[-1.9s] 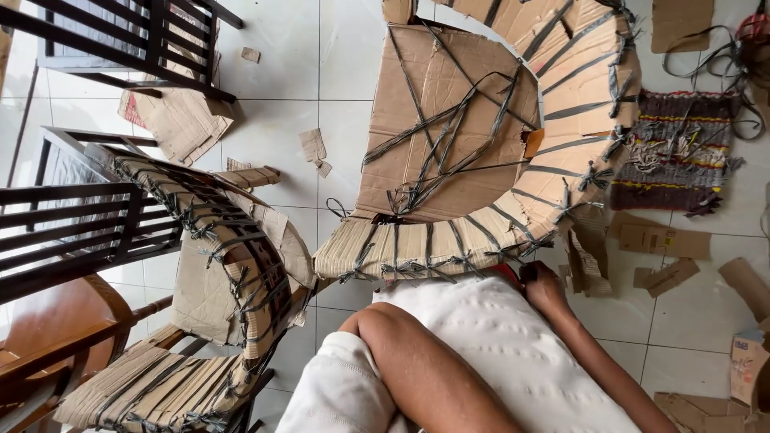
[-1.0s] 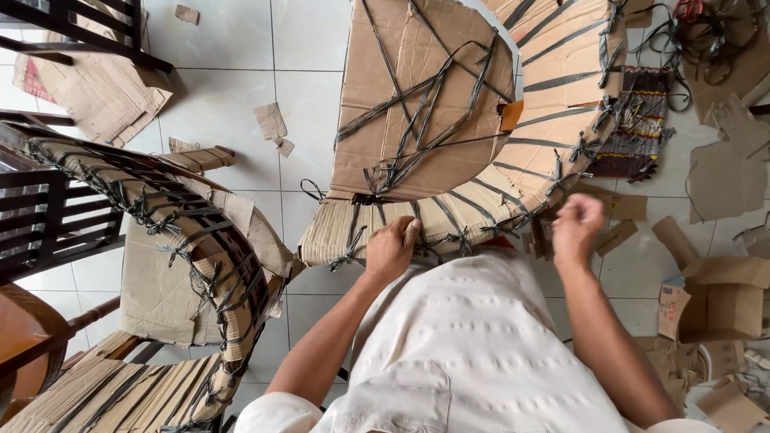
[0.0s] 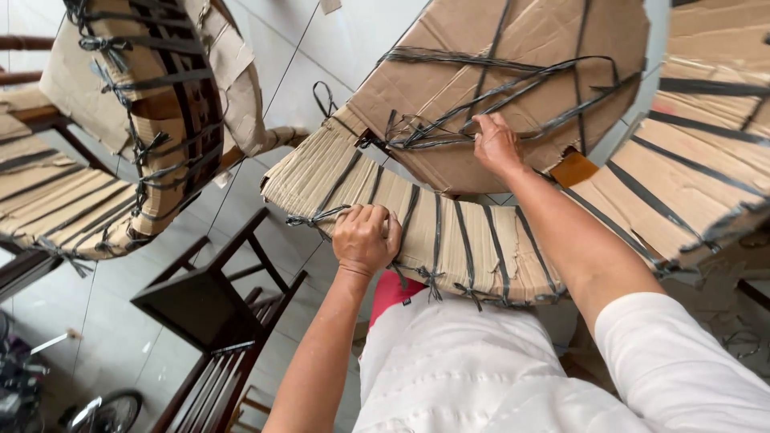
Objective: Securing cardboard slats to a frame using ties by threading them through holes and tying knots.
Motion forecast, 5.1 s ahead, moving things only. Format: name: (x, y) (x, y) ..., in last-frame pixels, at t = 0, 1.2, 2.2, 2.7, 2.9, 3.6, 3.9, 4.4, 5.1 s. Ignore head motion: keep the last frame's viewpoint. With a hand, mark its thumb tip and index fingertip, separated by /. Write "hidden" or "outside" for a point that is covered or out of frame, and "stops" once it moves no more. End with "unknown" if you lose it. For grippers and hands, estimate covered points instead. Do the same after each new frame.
dark gray plastic tie: (493, 108) (456, 105) (409, 253) (395, 235) (429, 240) (568, 284) (669, 326) (750, 356) outside
left hand: (391, 214)/(385, 222) (387, 216)/(383, 222) (432, 249)/(457, 254) (333, 179)/(360, 196) (324, 161)/(353, 174) (386, 192)/(419, 201) (490, 201)/(517, 212) (639, 212)/(638, 211) outside
right hand: (479, 135)/(473, 119) (535, 103)/(520, 96) (459, 296)/(448, 293) (552, 338)/(540, 350) (613, 348)/(589, 359) (757, 368)/(738, 361) outside outside outside

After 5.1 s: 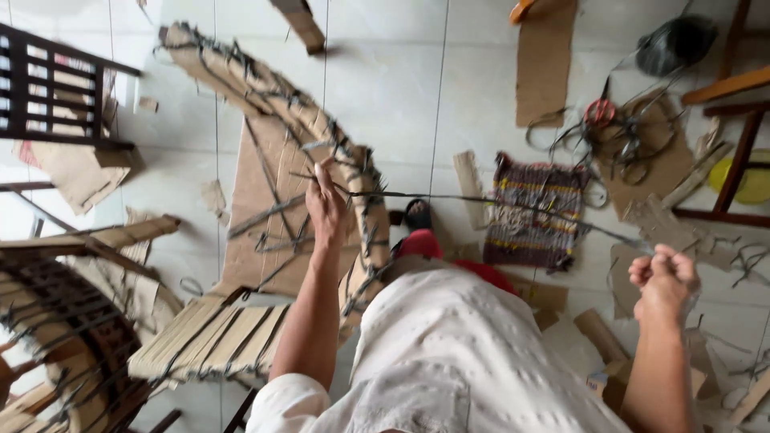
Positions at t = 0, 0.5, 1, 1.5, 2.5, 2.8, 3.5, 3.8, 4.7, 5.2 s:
dark gray plastic tie: (481, 201) (504, 219) (490, 229) (320, 181) (329, 73) (313, 96) (314, 149) (321, 123) (345, 113) (370, 101)
left hand: (317, 169)/(334, 156) (374, 203)/(363, 180) (476, 212)/(493, 189) (321, 169)/(342, 136) (325, 53)/(326, 45) (278, 102)/(290, 84) (268, 183)/(267, 177) (280, 170)/(285, 162) (311, 131)/(316, 130) (328, 144)/(335, 147)
right hand: (661, 255)/(659, 250) (632, 250)/(628, 247) (511, 264)/(491, 202) (365, 214)/(345, 186) (339, 55)/(351, 76) (323, 82)/(338, 95) (300, 91)/(304, 101) (309, 61)/(311, 70) outside (332, 47)/(334, 54)

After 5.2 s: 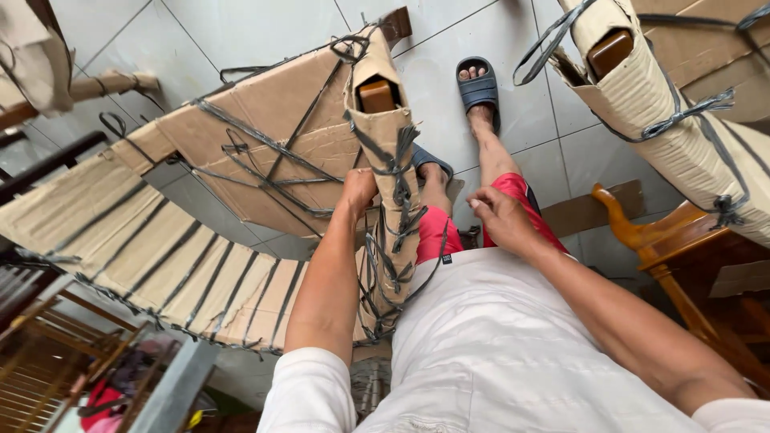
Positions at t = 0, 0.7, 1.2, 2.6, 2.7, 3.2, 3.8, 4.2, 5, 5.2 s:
dark gray plastic tie: (433, 267) (435, 284) (432, 288) (424, 247) (426, 250) (428, 259) (422, 269) (408, 271) (387, 265) (401, 270)
left hand: (375, 192)/(377, 197) (386, 187)/(389, 194) (384, 172)/(392, 176) (307, 290)/(310, 276) (298, 273)/(308, 259) (398, 266)/(410, 264) (393, 271)/(400, 263) (406, 264)/(417, 260) (392, 263)/(404, 263) (391, 258)/(400, 252)
right hand: (473, 203)/(468, 199) (426, 177)/(419, 154) (407, 185)/(403, 180) (474, 208)/(474, 221) (471, 214)/(471, 226) (461, 243)/(461, 250) (449, 274)/(453, 274) (413, 280)/(424, 285) (402, 275)/(410, 279) (404, 285)/(415, 289)

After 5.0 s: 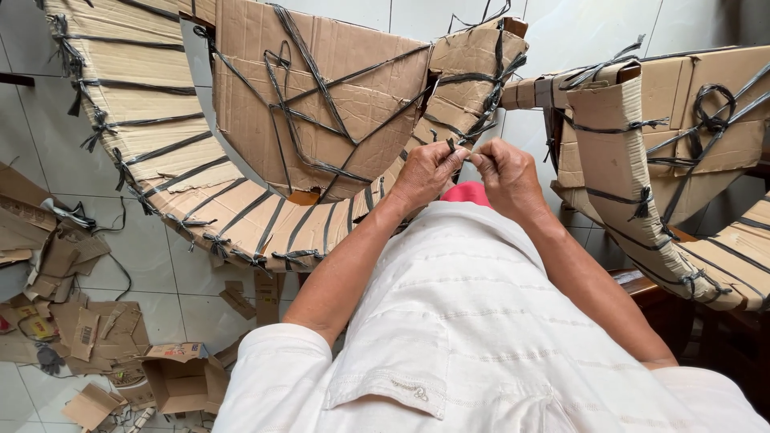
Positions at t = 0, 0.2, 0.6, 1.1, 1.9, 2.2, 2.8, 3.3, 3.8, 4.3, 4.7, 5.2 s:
dark gray plastic tie: (458, 152) (465, 160) (474, 160) (444, 150) (447, 156) (448, 161) (450, 160) (447, 161) (473, 167) (460, 148) (457, 157) (449, 154)
left hand: (461, 153)/(461, 164) (453, 156)/(454, 161) (449, 153)/(446, 161) (447, 150)/(444, 164) (450, 126)/(443, 137) (441, 145)/(444, 134) (449, 166)/(444, 167) (430, 164)/(422, 172) (460, 163)/(463, 156) (454, 161)/(455, 159) (457, 157)/(456, 157) (451, 147)/(449, 144)
right hand: (476, 154)/(478, 163) (481, 157)/(484, 167) (510, 158)/(504, 166) (455, 167)/(456, 139) (451, 169)/(453, 171) (449, 165)/(446, 167) (447, 158)/(445, 159) (472, 169)/(472, 174) (498, 176)/(497, 184) (479, 149)/(469, 133) (461, 154)/(455, 153) (450, 160)/(452, 155)

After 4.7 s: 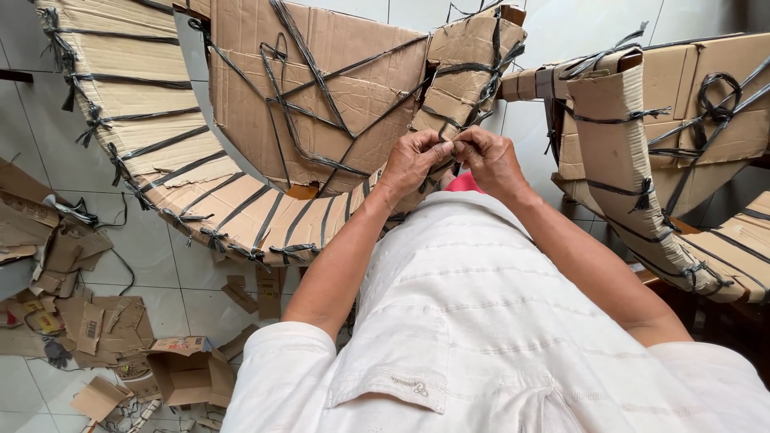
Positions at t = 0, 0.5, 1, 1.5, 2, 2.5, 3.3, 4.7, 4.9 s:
dark gray plastic tie: (452, 147) (445, 144) (448, 137) (445, 142) (448, 141) (450, 143) (429, 153) stops
dark gray plastic tie: (300, 153) (300, 153) (300, 153) (300, 153) (300, 153) (300, 153) (300, 153) (312, 155) (313, 137)
left hand: (453, 146)/(452, 147) (448, 137)/(445, 134) (443, 150)/(435, 112) (437, 151)/(438, 111) (443, 151)/(445, 149) (449, 150)/(443, 154) (344, 187)/(346, 186) (328, 155)/(331, 158) (316, 131)/(321, 136)
right hand: (458, 143)/(452, 143) (446, 150)/(448, 145) (452, 141)/(451, 137) (454, 151)/(449, 146) (455, 143)/(453, 148) (455, 143)/(454, 145) (486, 101)/(483, 89) (437, 86)/(441, 83) (437, 84)/(439, 81)

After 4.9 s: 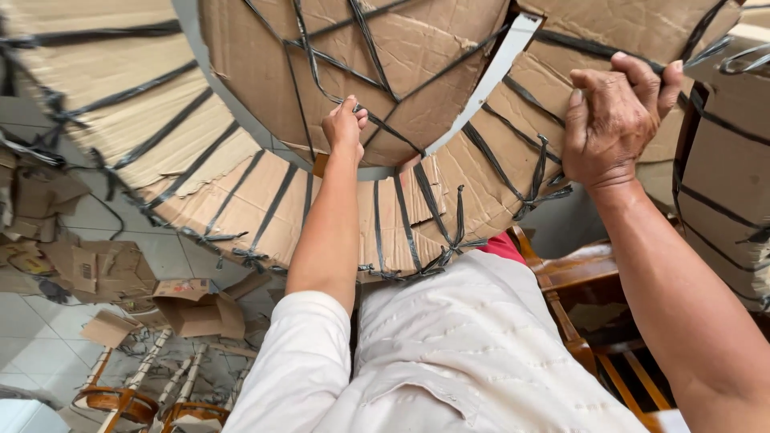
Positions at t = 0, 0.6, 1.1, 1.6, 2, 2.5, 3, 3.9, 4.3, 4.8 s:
dark gray plastic tie: (349, 106) (380, 158) (477, 220) (509, 263) (471, 255) (474, 264) (540, 329) (504, 311) (487, 313) (458, 283)
left hand: (352, 98)/(356, 101) (343, 162)/(364, 141) (395, 222)/(392, 213) (462, 208)/(480, 223) (442, 241)/(459, 245) (419, 284)/(440, 281) (543, 284)/(523, 310) (496, 282)/(488, 280) (482, 296)/(481, 288) (425, 206)/(421, 210)
right hand: (576, 93)/(571, 79) (576, 90)/(575, 74) (520, 241)/(513, 248) (532, 255)/(535, 259) (544, 240)/(543, 242) (562, 234)/(559, 236) (565, 342)/(597, 314) (499, 292)/(497, 288) (496, 269)/(496, 279) (523, 256)/(499, 270)

